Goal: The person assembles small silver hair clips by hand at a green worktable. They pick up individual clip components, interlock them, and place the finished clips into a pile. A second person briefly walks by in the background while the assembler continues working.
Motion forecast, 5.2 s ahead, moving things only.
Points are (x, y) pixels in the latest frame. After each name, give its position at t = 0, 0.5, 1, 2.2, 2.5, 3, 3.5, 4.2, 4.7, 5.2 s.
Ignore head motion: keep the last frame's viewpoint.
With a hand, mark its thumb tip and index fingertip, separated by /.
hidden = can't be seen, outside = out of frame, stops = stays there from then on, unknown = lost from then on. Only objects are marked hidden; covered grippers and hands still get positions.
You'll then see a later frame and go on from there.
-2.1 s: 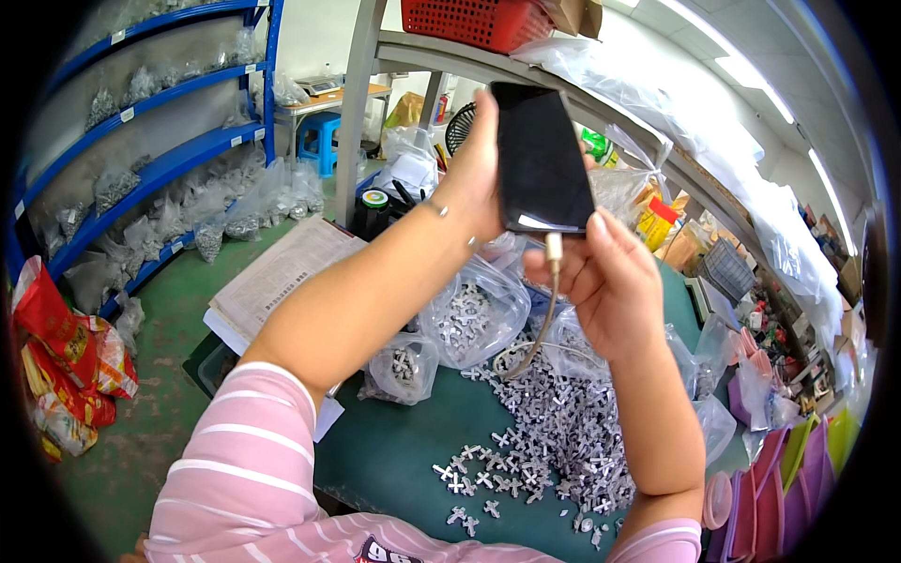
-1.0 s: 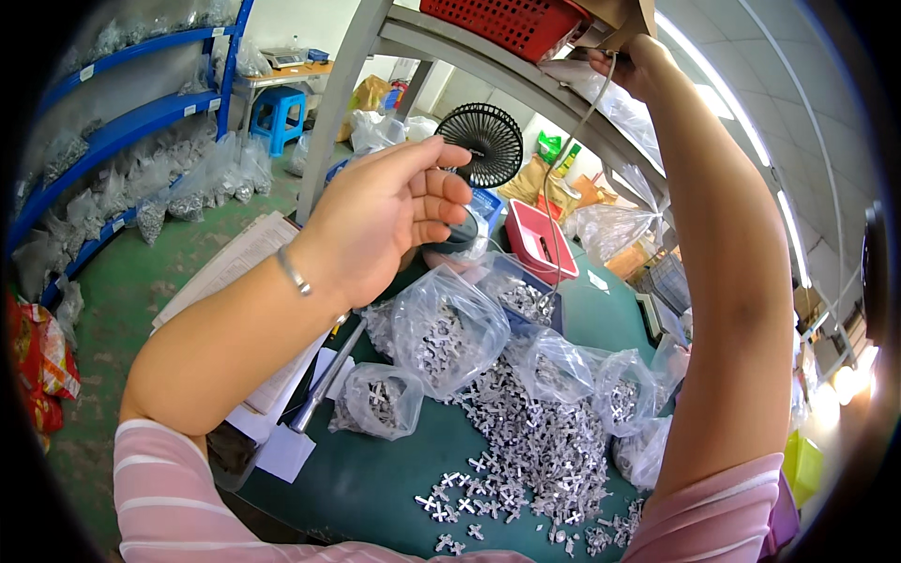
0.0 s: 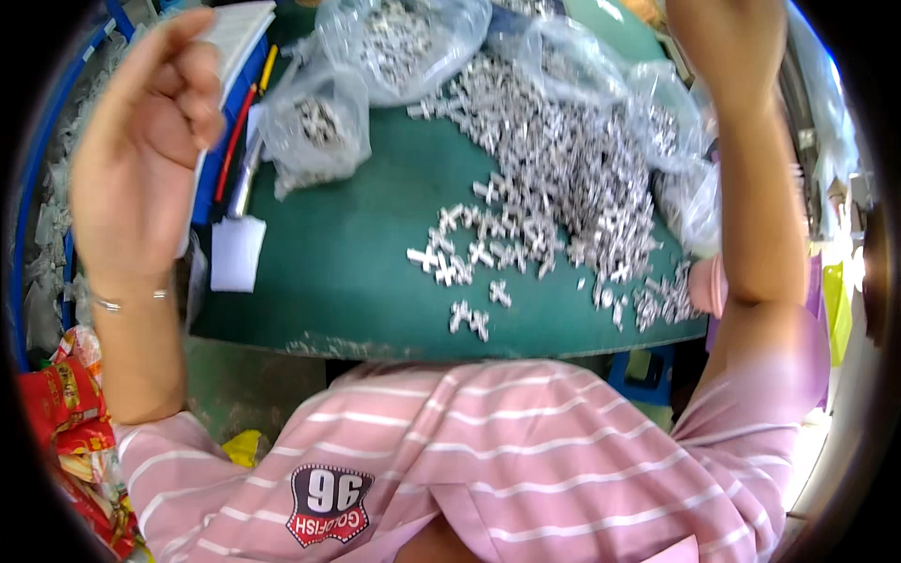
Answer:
silver cross-shaped piece: hidden hidden (557, 289) (557, 289) (557, 289) (557, 289) (557, 289) (522, 283) (522, 281) (501, 280)
left hand: (181, 45)/(245, 22) (466, 306)/(483, 277) (479, 296)/(490, 280) (488, 233)/(540, 267) (484, 232)/(538, 265) (514, 260)/(537, 262) (376, 105)/(355, 63) (497, 240)/(538, 273) (498, 244)/(536, 270) (486, 235)/(537, 261)

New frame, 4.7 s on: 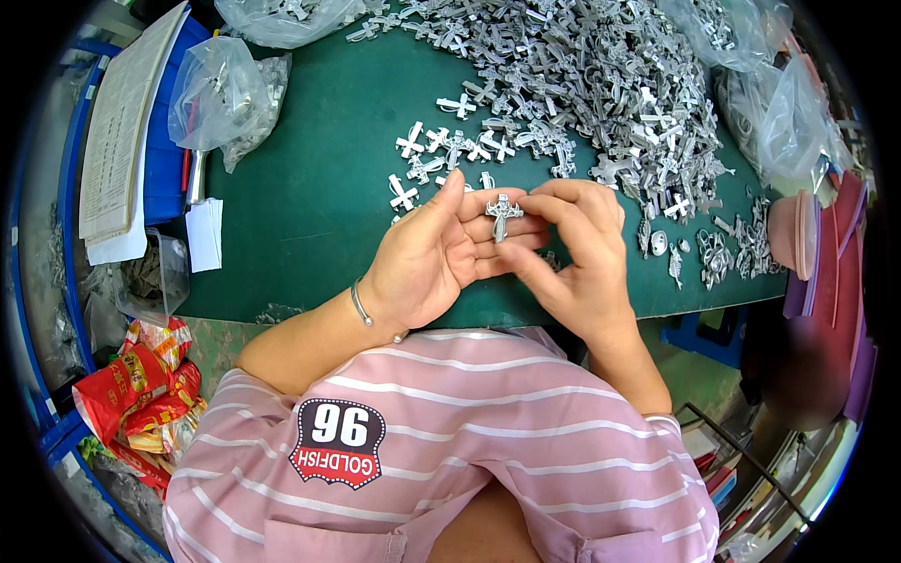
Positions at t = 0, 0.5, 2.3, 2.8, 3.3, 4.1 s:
silver cross-shaped piece: (503, 213) (472, 215) (490, 242) hidden hidden hidden
left hand: (449, 169)/(523, 195) (432, 160)/(520, 182) (521, 253)/(523, 234) (542, 274)/(542, 257) (499, 205)/(495, 210) (420, 168)/(461, 172)
right hand: (520, 237)/(533, 206) (565, 219)/(563, 200) unknown

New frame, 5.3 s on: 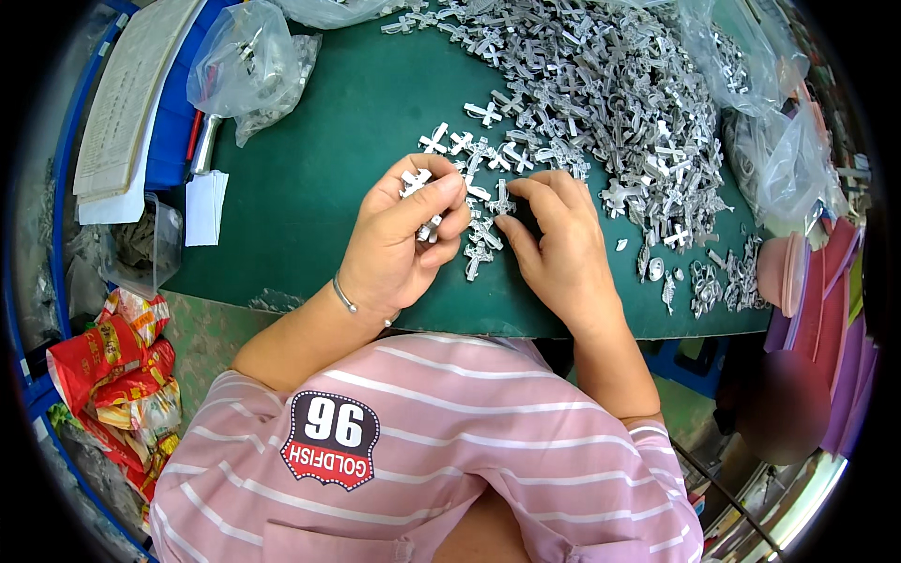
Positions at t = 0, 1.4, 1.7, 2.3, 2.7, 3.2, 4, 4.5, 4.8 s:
handful of silver cross-shaped pieces: (422, 204) (444, 225) (443, 235) (394, 217) (420, 216) (421, 221) (401, 228) (422, 220) (422, 219)
silver cross-shaped piece: hidden hidden hidden hidden hidden hidden (468, 223) (492, 209) (490, 213)
left hand: (440, 172)/(454, 169) (484, 221)/(484, 223) (469, 199)/(486, 213) (402, 171)/(412, 166) (456, 202)/(460, 196) (457, 216)/(466, 195) (405, 173)/(424, 178) (465, 224)/(466, 214) (462, 217)/(467, 214)
right hand: (516, 216)/(522, 192) (506, 217)/(544, 166) (501, 231)/(519, 213) (486, 213)/(491, 202) (498, 213)/(506, 202) (492, 220)/(512, 200) (484, 232)/(486, 210) (515, 202)/(506, 184) (509, 214)/(502, 198)

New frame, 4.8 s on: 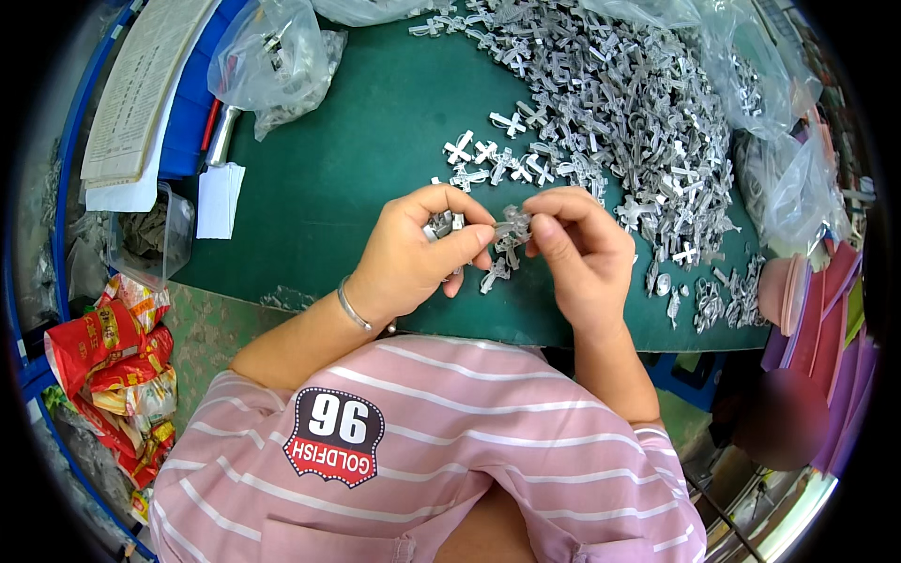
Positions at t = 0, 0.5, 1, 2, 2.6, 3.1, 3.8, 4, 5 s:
handful of silver cross-shaped pieces: (445, 225) (440, 248) (453, 233) (408, 215) (436, 252) (395, 243) (349, 211) (357, 212) (415, 225)
silver cross-shaped piece: (494, 272) (494, 272) (497, 268) (501, 262) (477, 256) (431, 226) hidden hidden hidden
silver cross-shaped piece: hidden hidden hidden (459, 256) (461, 256) (462, 256) (490, 248) (494, 271) (494, 271)
left hand: (485, 226)/(489, 223) (459, 206)/(464, 216) (495, 248)/(496, 233) (450, 219)/(448, 204) (466, 231)/(477, 230) (394, 192)/(422, 194) (322, 162)/(353, 146) (324, 157)/(361, 141) (453, 229)/(452, 219)
right hand: (533, 227)/(527, 210) (534, 249)/(530, 233) (527, 248)/(523, 228) (496, 287)/(509, 244) (487, 286)/(504, 254) (480, 267)/(477, 238) (509, 252)/(523, 220) (499, 236)/(496, 220) (507, 221)/(498, 188)

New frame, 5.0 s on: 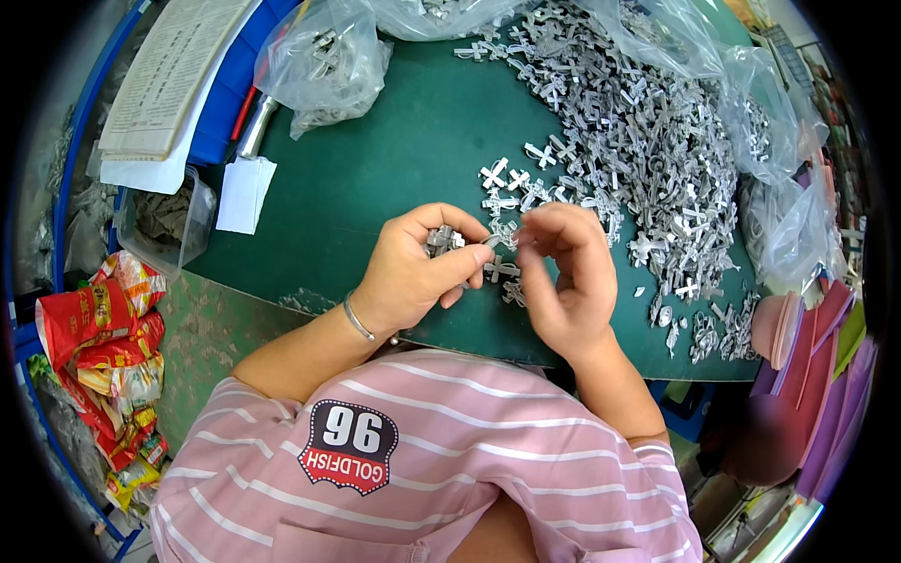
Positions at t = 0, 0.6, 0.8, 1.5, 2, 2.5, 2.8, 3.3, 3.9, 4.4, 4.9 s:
handful of silver cross-shaped pieces: (445, 243) (442, 245) (442, 244) (465, 244) (468, 247) (436, 240) (445, 240) (448, 244) (460, 249) (452, 251) (467, 254)
silver cross-shaped piece: hidden (536, 194) (536, 194) (542, 195) (528, 215) hidden hidden hidden hidden hidden hidden
silver cross-shaped piece: (498, 204) (498, 204) (498, 204) (498, 204) (498, 204) (498, 204) (498, 204) (495, 205) (485, 232) hidden hidden
silver cross-shaped piece: (520, 180) (520, 180) (520, 180) (520, 180) (520, 180) (520, 180) (520, 180) (520, 180) (520, 180) (518, 187) (513, 210)
left hand: (482, 251)/(481, 241) (480, 254)/(487, 238) (479, 256)/(483, 242) (488, 218)/(495, 220) (496, 222)/(500, 230) (431, 178)/(452, 189) (440, 183)/(458, 195) (442, 182)/(463, 196) (464, 193)/(487, 202) (455, 198)/(468, 204) (486, 218)/(491, 216)
right hand: (533, 247)/(531, 217) (532, 232)/(519, 214) (531, 235)/(522, 219) (541, 208)/(549, 189) (551, 211)/(536, 199) (503, 225)/(505, 201) (510, 218)/(511, 201) (512, 222)/(516, 210) (512, 248)/(520, 239) (532, 200)/(531, 184) (530, 205)/(517, 195)

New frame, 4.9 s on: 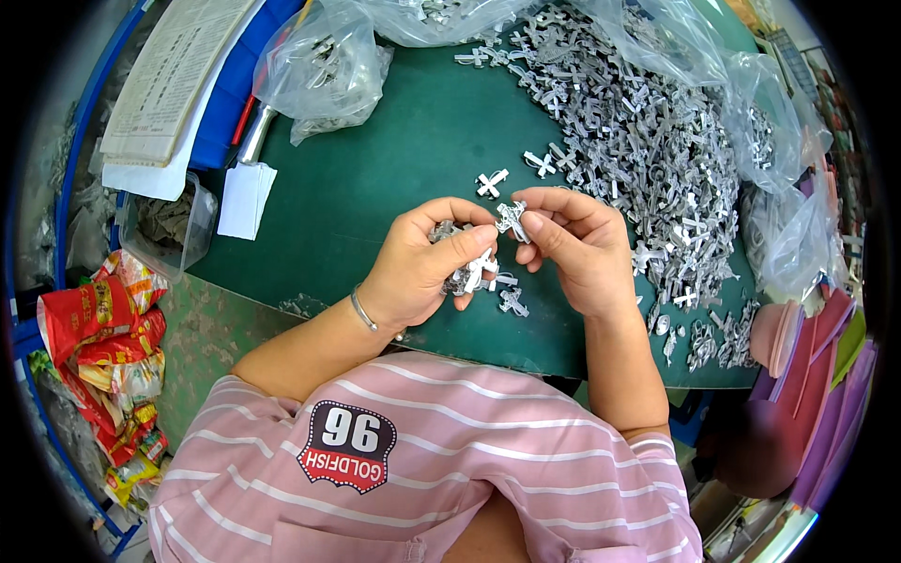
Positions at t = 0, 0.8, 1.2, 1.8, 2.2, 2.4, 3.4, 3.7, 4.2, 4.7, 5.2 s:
handful of silver cross-shaped pieces: (465, 262) (449, 251) (457, 252) (542, 234) (715, 191) (767, 140) hidden hidden hidden hidden hidden
silver cross-shaped piece: (491, 183) (498, 185) (499, 208) hidden hidden hidden hidden hidden hidden hidden hidden
left hand: (484, 226)/(490, 225) (454, 206)/(469, 206) (471, 218)/(480, 213) (571, 235)/(575, 209) (509, 205)/(523, 188) (443, 206)/(452, 192) (347, 248)/(339, 243) (345, 245)/(337, 239) (342, 246)/(337, 238) (336, 249)/(333, 242) (332, 243)/(330, 239)
right hand: (528, 215)/(515, 203) (523, 190)/(518, 187) (525, 210)/(514, 212) (574, 177)/(524, 146) (741, 186)/(732, 159) (787, 143)/(773, 122) (534, 184)/(520, 170) (364, 335)/(343, 323) outside (321, 556)/(329, 529) outside/(346, 540)

